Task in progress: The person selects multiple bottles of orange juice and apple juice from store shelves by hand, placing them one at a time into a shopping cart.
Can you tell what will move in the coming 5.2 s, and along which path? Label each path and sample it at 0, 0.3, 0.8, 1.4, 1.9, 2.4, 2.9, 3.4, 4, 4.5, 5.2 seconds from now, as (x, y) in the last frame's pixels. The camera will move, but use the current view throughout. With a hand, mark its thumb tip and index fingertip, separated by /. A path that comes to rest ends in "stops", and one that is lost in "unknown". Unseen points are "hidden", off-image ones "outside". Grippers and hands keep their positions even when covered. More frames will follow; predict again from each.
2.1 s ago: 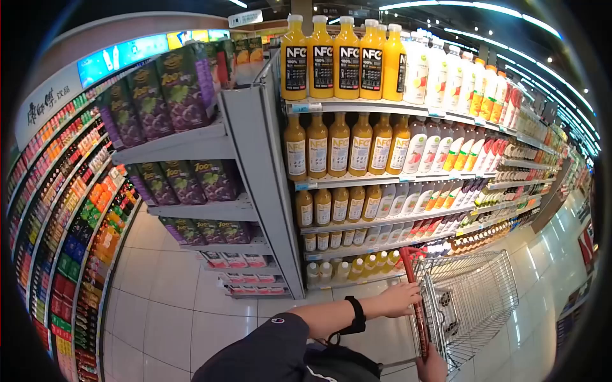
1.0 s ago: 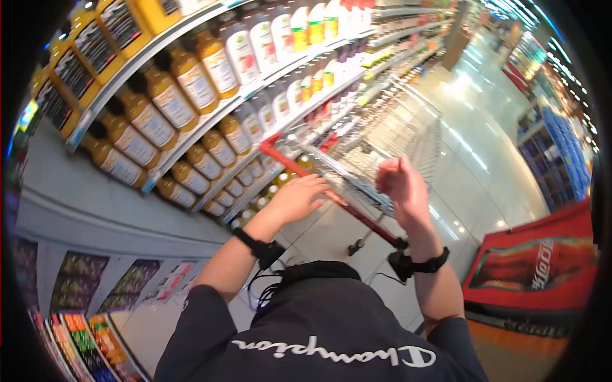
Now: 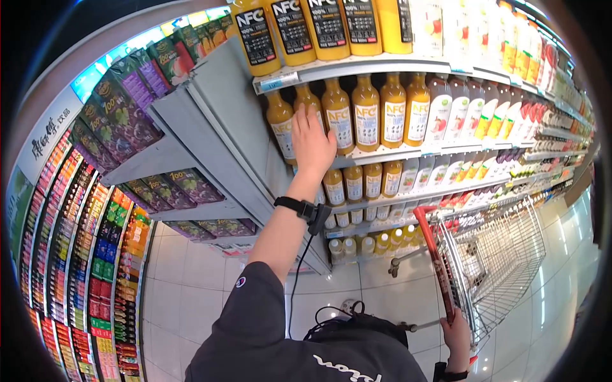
shopping cart with red handle: (483, 267) (486, 264) (483, 264) (485, 260) (484, 260) (487, 241) stops
white-label NFC juice bottle: (334, 185) (334, 185) (334, 185) (334, 185) (335, 184) (376, 232) (459, 250) (496, 247) (450, 247) stops
white-label NFC juice bottle: (334, 187) (334, 187) (334, 187) (334, 187) (334, 187) (334, 187) (334, 187) (334, 187) (334, 187) (351, 185) (383, 219)
left hand: (330, 129)/(312, 109) (321, 103)/(302, 88) (346, 194)/(347, 184) (318, 192)/(313, 171) (342, 173)/(334, 170) (381, 237)/(376, 221) (437, 247)/(445, 213) (336, 202)/(334, 190) (347, 206)/(340, 192) (355, 174)/(345, 168) (395, 217)/(393, 201)
right hand: (442, 321)/(452, 315) (443, 321)/(454, 313) (443, 319)/(453, 311) (444, 321)/(453, 310) (445, 321)/(454, 311) (440, 301)/(450, 274) (493, 225)/(509, 223) (498, 242)/(507, 237) (453, 248)/(457, 241) (455, 255)/(464, 243) (413, 210)/(416, 184)

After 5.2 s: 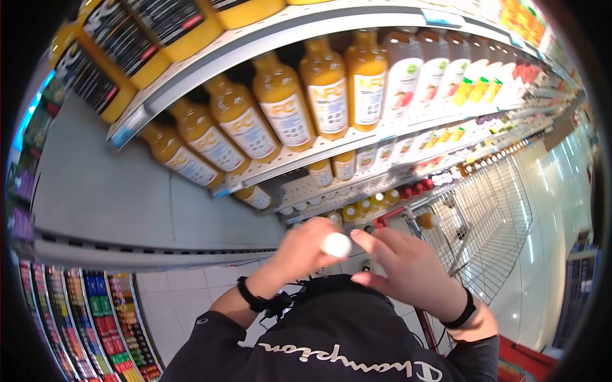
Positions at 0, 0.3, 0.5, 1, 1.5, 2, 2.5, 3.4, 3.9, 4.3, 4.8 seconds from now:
white-label NFC juice bottle: (332, 244) (399, 264) (451, 276) (483, 247) (437, 244) (439, 241) stops
white-label NFC juice bottle: (320, 172) (320, 172) (320, 172) (321, 170) (316, 183) (348, 209) (475, 249) (447, 257) (442, 252) stops
white-label NFC juice bottle: (344, 164) (344, 164) (344, 164) (344, 164) (344, 164) (344, 164) (344, 164) (344, 164) (344, 164) (345, 165) (339, 218)
left hand: (342, 258)/(339, 235) (387, 286)/(404, 245) (336, 212)/(326, 188) (322, 160)/(304, 144) (319, 189)/(311, 172) (356, 207)/(351, 190) (465, 258)/(493, 242) (314, 216)/(307, 202) (332, 178)/(316, 163) (357, 161)/(339, 152) (346, 234)/(341, 202)
right hand: (359, 279)/(363, 242) (383, 277)/(403, 262) (510, 266)/(519, 261) (490, 242)/(496, 241) (444, 243)/(447, 239) (446, 248)/(452, 235) (472, 262)/(501, 237) (454, 254)/(459, 252) (445, 255)/(450, 252) (467, 263)/(473, 255) (399, 272)/(402, 239)

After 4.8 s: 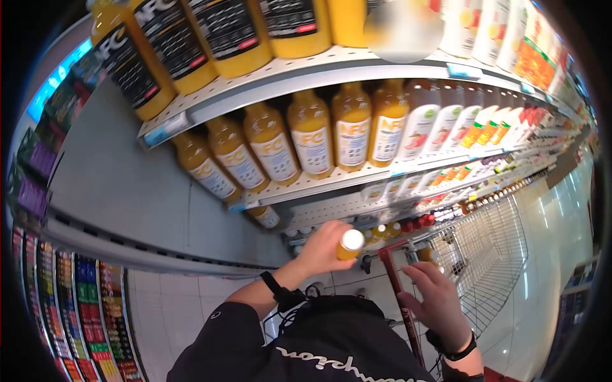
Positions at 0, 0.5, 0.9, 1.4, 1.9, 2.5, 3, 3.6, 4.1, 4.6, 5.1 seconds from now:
shopping cart with red handle: (467, 263) (467, 263) (467, 263) (480, 265) (491, 260) (471, 286) stops
white-label NFC juice bottle: (348, 245) (427, 306) (495, 296) (449, 301) (444, 296) stops
white-label NFC juice bottle: (388, 125) (388, 125) (388, 125) (388, 125) (388, 125) (388, 125) (388, 125) (406, 111) (480, 275) (479, 318) (447, 309)
white-label NFC juice bottle: (351, 129) (351, 129) (351, 129) (351, 129) (351, 129) (351, 129) (351, 130) (368, 142) (375, 181) (391, 185) (453, 249)
left hand: (353, 260)/(352, 231) (392, 303)/(415, 264) (388, 292)/(402, 269) (391, 292)/(402, 268) (393, 292)/(404, 269) (357, 193)/(352, 171) (380, 122)/(358, 103) (384, 139)/(368, 108) (402, 173)/(394, 166) (428, 189)/(425, 187) (464, 273)/(462, 270)
right hand: (401, 297)/(407, 268) (472, 303)/(483, 299) (506, 291)/(516, 293) (454, 299)/(460, 297) (443, 297)/(449, 296) (483, 292)/(491, 284) (461, 246)/(463, 203) (386, 100)/(399, 89) (524, 255)/(536, 241) (491, 315)/(496, 312) (450, 304)/(455, 306)

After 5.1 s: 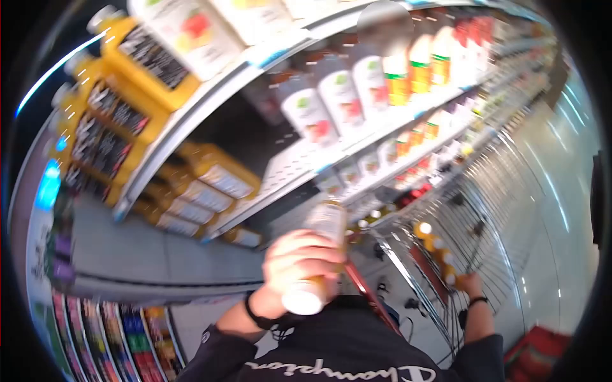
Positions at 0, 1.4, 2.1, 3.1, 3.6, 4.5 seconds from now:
shopping cart with red handle: (447, 239) (447, 239) (477, 225) (464, 219) (440, 234) (454, 232)
white-label NFC juice bottle: (318, 246) (404, 260) (475, 198) (437, 211) stops
left hand: (340, 274)/(330, 271) (412, 302)/(406, 292) (379, 262)/(378, 239) (385, 263)/(378, 247) (365, 262)/(367, 246) (183, 157)/(156, 155)
right hand: (460, 277)/(467, 279) (454, 264)/(456, 253) (468, 195)/(476, 192) (431, 218)/(442, 202) (462, 215)/(464, 204) (324, 333)/(325, 314)

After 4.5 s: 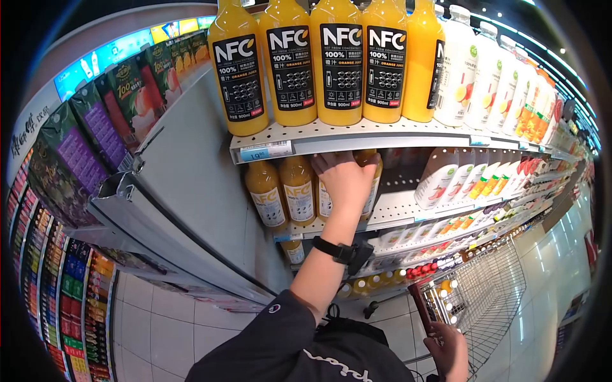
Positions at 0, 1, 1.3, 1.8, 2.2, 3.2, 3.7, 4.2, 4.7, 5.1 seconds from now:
shopping cart with red handle: (471, 296) (471, 296) (471, 296) (471, 296) (471, 296) (471, 296) (471, 296) (457, 305) (481, 294) (479, 292)
white-label NFC juice bottle: (369, 181) (393, 212) (428, 253) (504, 297) (477, 301) (462, 302) (455, 303) stops
white-label NFC juice bottle: (328, 191) (357, 194) (363, 191) (358, 189) (381, 196) (463, 274) (494, 288) (471, 325) (461, 315) (460, 314)
left hand: (369, 154)/(342, 131) (405, 214)/(399, 193) (382, 187)/(410, 168) (379, 175)/(352, 143) (399, 186)/(400, 164) (496, 291)/(502, 281) (433, 307)/(441, 293) (422, 312)/(427, 297) (426, 311)/(434, 295) (428, 310)/(435, 294)
right hand: (427, 343)/(434, 326) (386, 220)/(395, 193) (457, 226)/(455, 225) (519, 279)/(526, 276) (483, 296)/(484, 294) (482, 289)/(488, 272) (498, 291)/(508, 282) (473, 321)/(476, 322) (462, 315)/(468, 313) (457, 318)/(467, 310)

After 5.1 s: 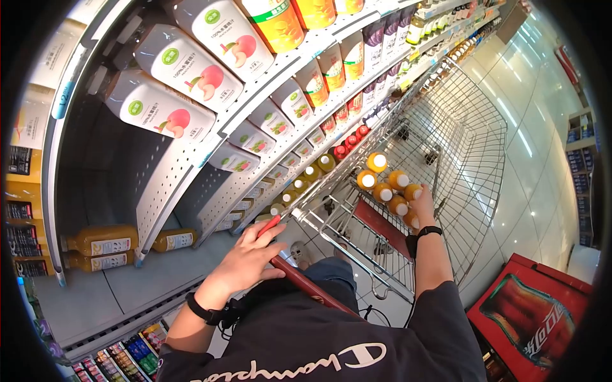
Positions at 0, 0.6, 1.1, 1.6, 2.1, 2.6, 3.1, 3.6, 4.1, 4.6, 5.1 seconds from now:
shopping cart with red handle: (411, 177) (411, 197) stops
white-label NFC juice bottle: (103, 241) (103, 241) (103, 241) (104, 244) (228, 341) (455, 233) (429, 209) (428, 213) (423, 235) stops
left hand: (282, 277)/(287, 246) (228, 314)/(231, 295) (179, 337)/(175, 323) (178, 351)/(172, 340) (190, 341)/(188, 328) (247, 338)/(246, 323) (268, 337)/(266, 320) (258, 340)/(253, 322) (211, 333)/(211, 316) (180, 349)/(177, 337) (188, 335)/(187, 326)
right hand: (411, 202)/(423, 184) (424, 256)/(429, 221) (101, 298)/(87, 275) (82, 252)/(82, 238) (201, 324)/(214, 322) (471, 217)/(485, 211) (436, 204)/(433, 201) (426, 212)/(440, 197) (531, 271)/(544, 259) outside (461, 364)/(452, 363)

